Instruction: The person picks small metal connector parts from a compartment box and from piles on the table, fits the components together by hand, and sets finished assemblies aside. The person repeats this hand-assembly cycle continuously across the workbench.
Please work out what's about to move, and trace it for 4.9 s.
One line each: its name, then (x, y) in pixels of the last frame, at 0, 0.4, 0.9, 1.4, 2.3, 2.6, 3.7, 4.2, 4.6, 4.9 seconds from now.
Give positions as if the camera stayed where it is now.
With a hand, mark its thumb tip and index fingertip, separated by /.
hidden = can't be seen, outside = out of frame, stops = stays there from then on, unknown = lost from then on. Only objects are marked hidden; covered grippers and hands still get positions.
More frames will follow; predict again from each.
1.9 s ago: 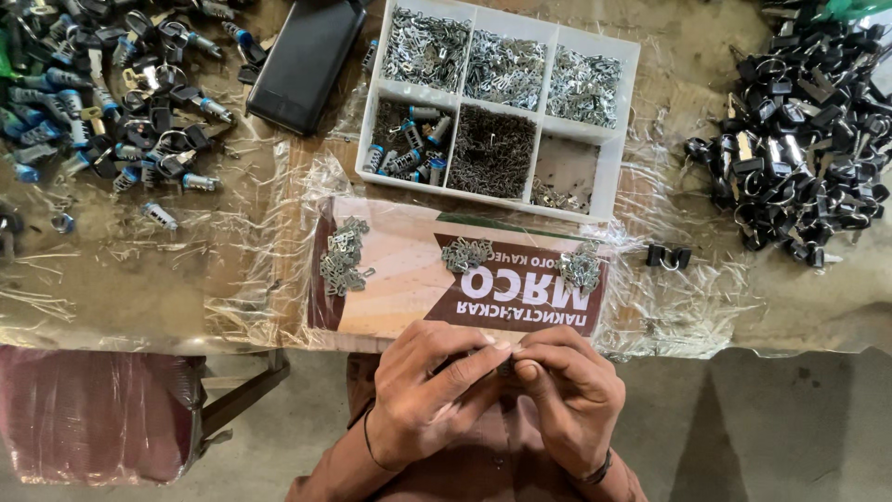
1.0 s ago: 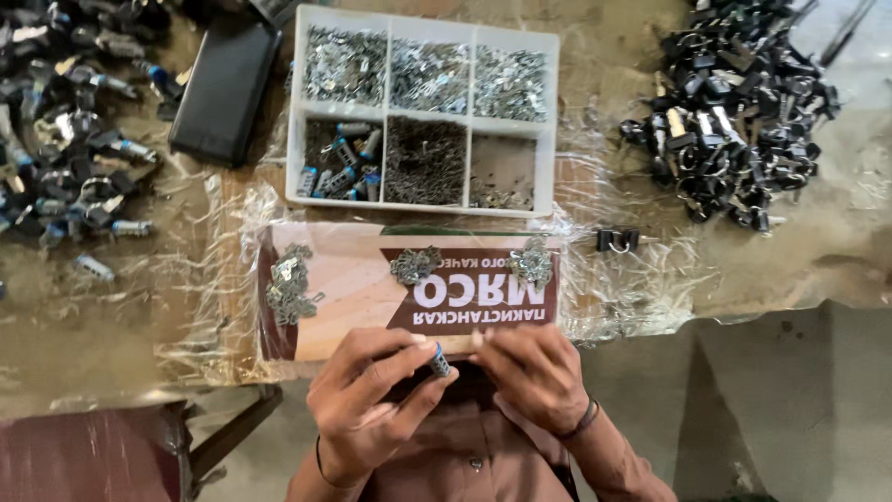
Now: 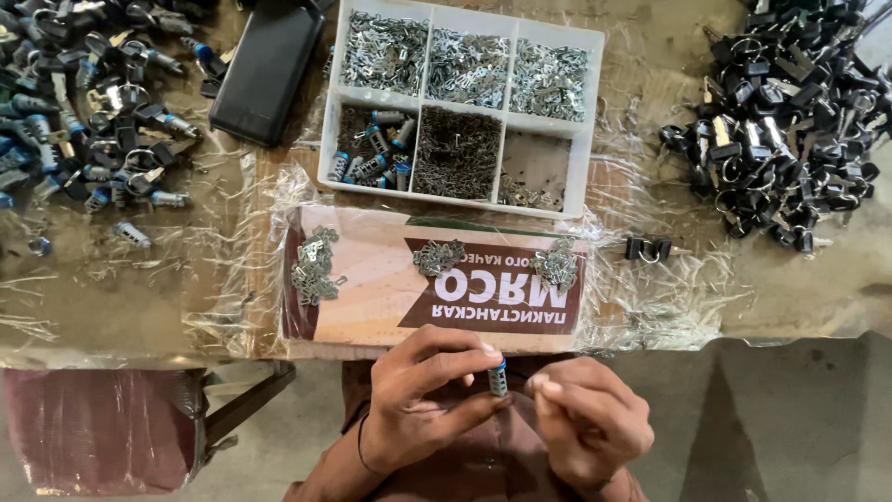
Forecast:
silver lock cylinder with blue end: (498, 378) (499, 381) (495, 385) (484, 365) (497, 382) (479, 382) (473, 371) (490, 371) (503, 369) (493, 363)
left hand: (502, 395)/(495, 354) (495, 399)/(493, 359) (492, 404)/(489, 361) (489, 386)/(483, 341) (497, 401)/(494, 353) (479, 401)/(472, 355) (476, 394)/(469, 345) (491, 393)/(488, 344) (502, 389)/(505, 344) (496, 392)/(493, 339)
right hand: (546, 382)/(553, 374) (506, 381)/(515, 372) (527, 348)/(542, 329) (512, 369)/(521, 339) (505, 384)/(519, 373) (494, 367)/(494, 345) (510, 357)/(523, 354) (506, 375)/(518, 368) (516, 362)/(522, 339) (544, 326)/(572, 294)

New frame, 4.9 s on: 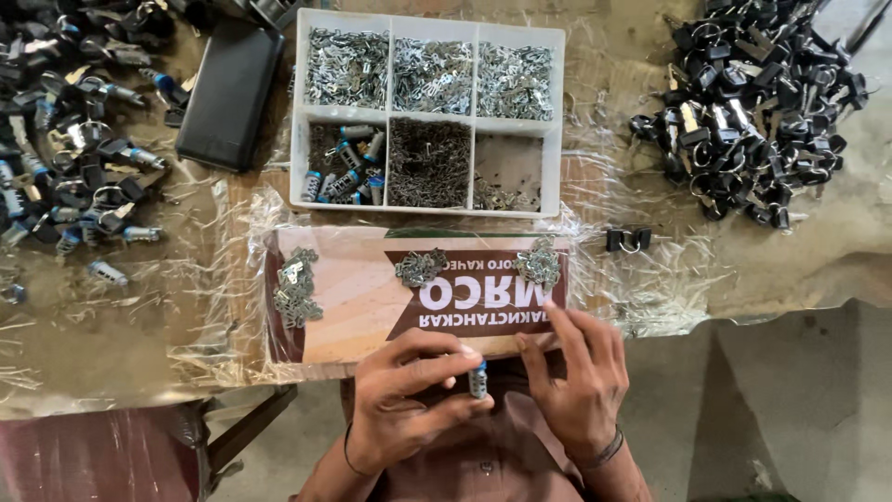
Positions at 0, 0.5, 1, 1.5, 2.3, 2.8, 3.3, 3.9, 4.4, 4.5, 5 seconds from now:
silver lock cylinder with blue end: (478, 379) (486, 378) (492, 391) (497, 388) (500, 383) (496, 387) (494, 380) (492, 372) (501, 378) (497, 379) (490, 380)
left hand: (483, 406)/(476, 357) (491, 404)/(485, 354) (493, 416)/(488, 366) (494, 403)/(497, 369) (505, 403)/(499, 357) (500, 410)/(491, 361) (496, 398)/(493, 357) (495, 395)/(489, 348) (506, 403)/(498, 355) (502, 401)/(492, 354) (496, 398)/(483, 354)
right hand: (527, 336)/(550, 304) (517, 369)/(535, 353) (507, 397)/(519, 389) (511, 386)/(515, 367) (533, 367)/(541, 356) (506, 394)/(517, 386) (515, 388)/(518, 365) (510, 347)/(533, 312) (533, 379)/(540, 370) (531, 386)/(535, 377) (509, 400)/(510, 368)

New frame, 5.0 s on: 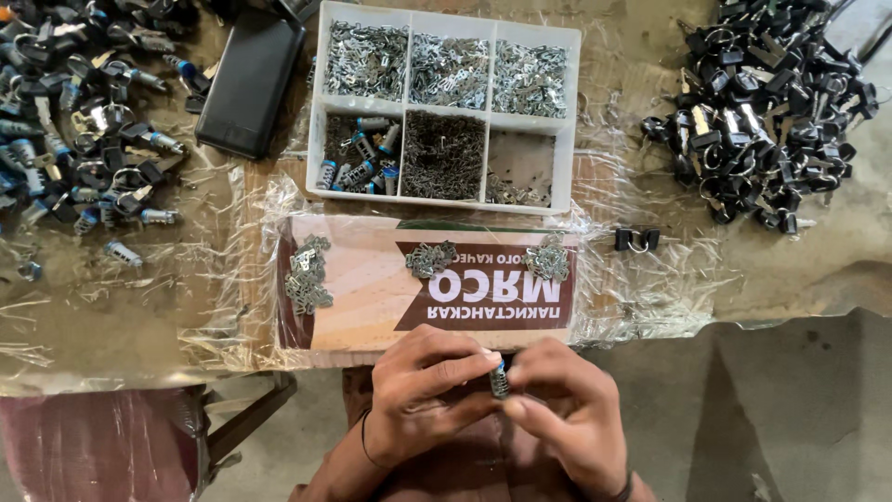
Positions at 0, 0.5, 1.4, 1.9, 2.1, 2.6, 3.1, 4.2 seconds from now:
silver lock cylinder with blue end: (499, 381) (497, 360) (473, 357) (462, 357) hidden hidden hidden hidden
pair of black-headed keys on a ring: (637, 240) (637, 240) (528, 358) (494, 355) hidden hidden hidden hidden
second pair of black-headed keys on a ring: hidden hidden hidden hidden hidden hidden (719, 16) (673, 200)
left hand: (504, 398)/(494, 354) (484, 375)/(495, 348) (476, 365)/(472, 343) (473, 371)/(455, 339) (450, 366)/(431, 337) (444, 342)/(427, 313) (460, 334)/(442, 306) (383, 132)/(409, 119)
right hand: (516, 401)/(518, 370) (589, 289)/(607, 275) (535, 358)/(539, 343) (499, 362)/(495, 343) (538, 250)/(532, 266) (669, 164)/(713, 129) (705, 33)/(700, 26) (733, 202)/(741, 187)

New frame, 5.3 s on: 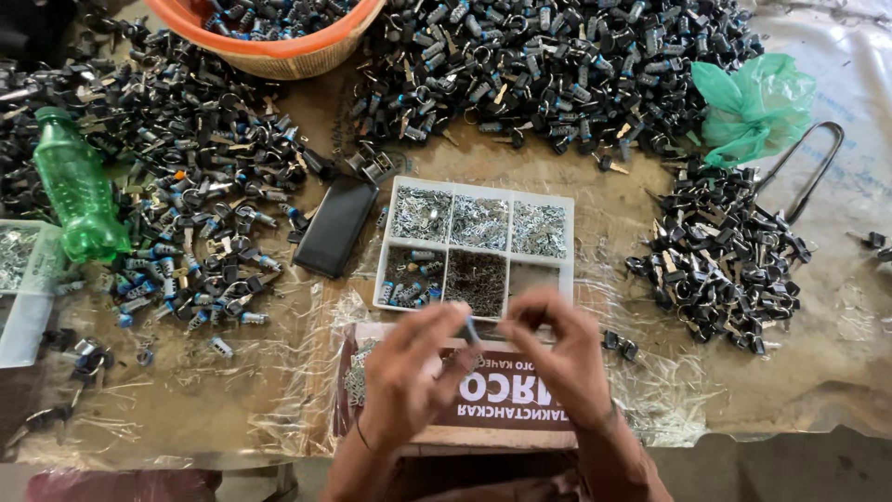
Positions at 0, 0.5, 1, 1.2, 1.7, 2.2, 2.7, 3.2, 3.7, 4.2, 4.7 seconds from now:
second silver lock cylinder with blue end: (470, 332) (463, 284) (465, 279) (465, 278) (471, 281) (472, 285) stops
left hand: (475, 345)/(459, 308) (467, 304)/(457, 260) (470, 298)/(459, 258) (470, 296)/(460, 254) (475, 301)/(465, 260) (478, 305)/(465, 262) stops
right hand: (503, 327)/(504, 314) (493, 271)/(497, 263) (492, 265)/(498, 251) (485, 269)/(490, 256) (490, 274)/(494, 269) (489, 280)/(490, 284) (486, 280)/(492, 280) (490, 280)/(495, 284) (490, 281)/(494, 283) (488, 274)/(498, 255) (502, 278)/(500, 268)

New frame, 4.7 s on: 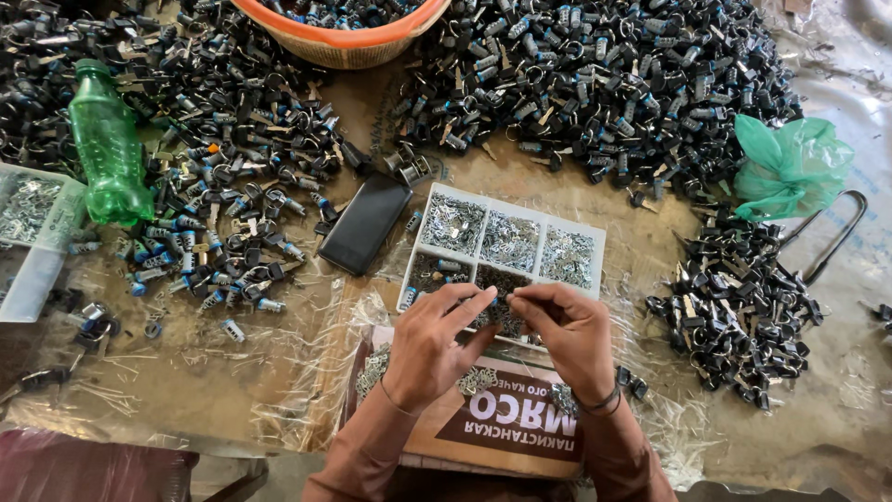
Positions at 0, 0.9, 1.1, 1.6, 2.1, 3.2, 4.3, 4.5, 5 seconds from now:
right hand: (516, 304)/(516, 293) (513, 317)/(516, 305) (512, 318)/(518, 307) (510, 299)/(520, 283) (510, 302)/(514, 292) (513, 318)/(515, 320) (514, 320)/(514, 321) (511, 323)/(511, 320) (520, 308)/(529, 295)

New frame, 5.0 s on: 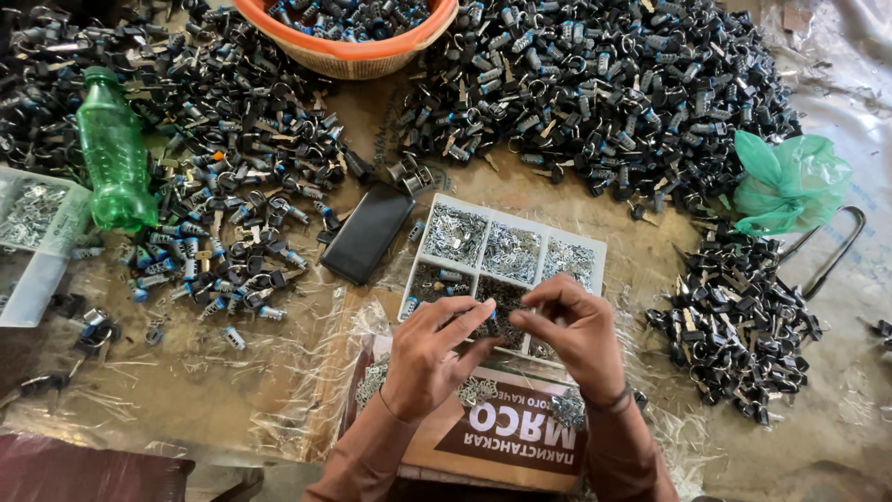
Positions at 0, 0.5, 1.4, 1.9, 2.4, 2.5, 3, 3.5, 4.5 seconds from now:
right hand: (514, 317)/(524, 305) (511, 313)/(517, 298) (499, 327)/(503, 321) (496, 333)/(502, 319) (519, 304)/(526, 295) (524, 311)/(527, 303) (507, 322)/(510, 316) stops

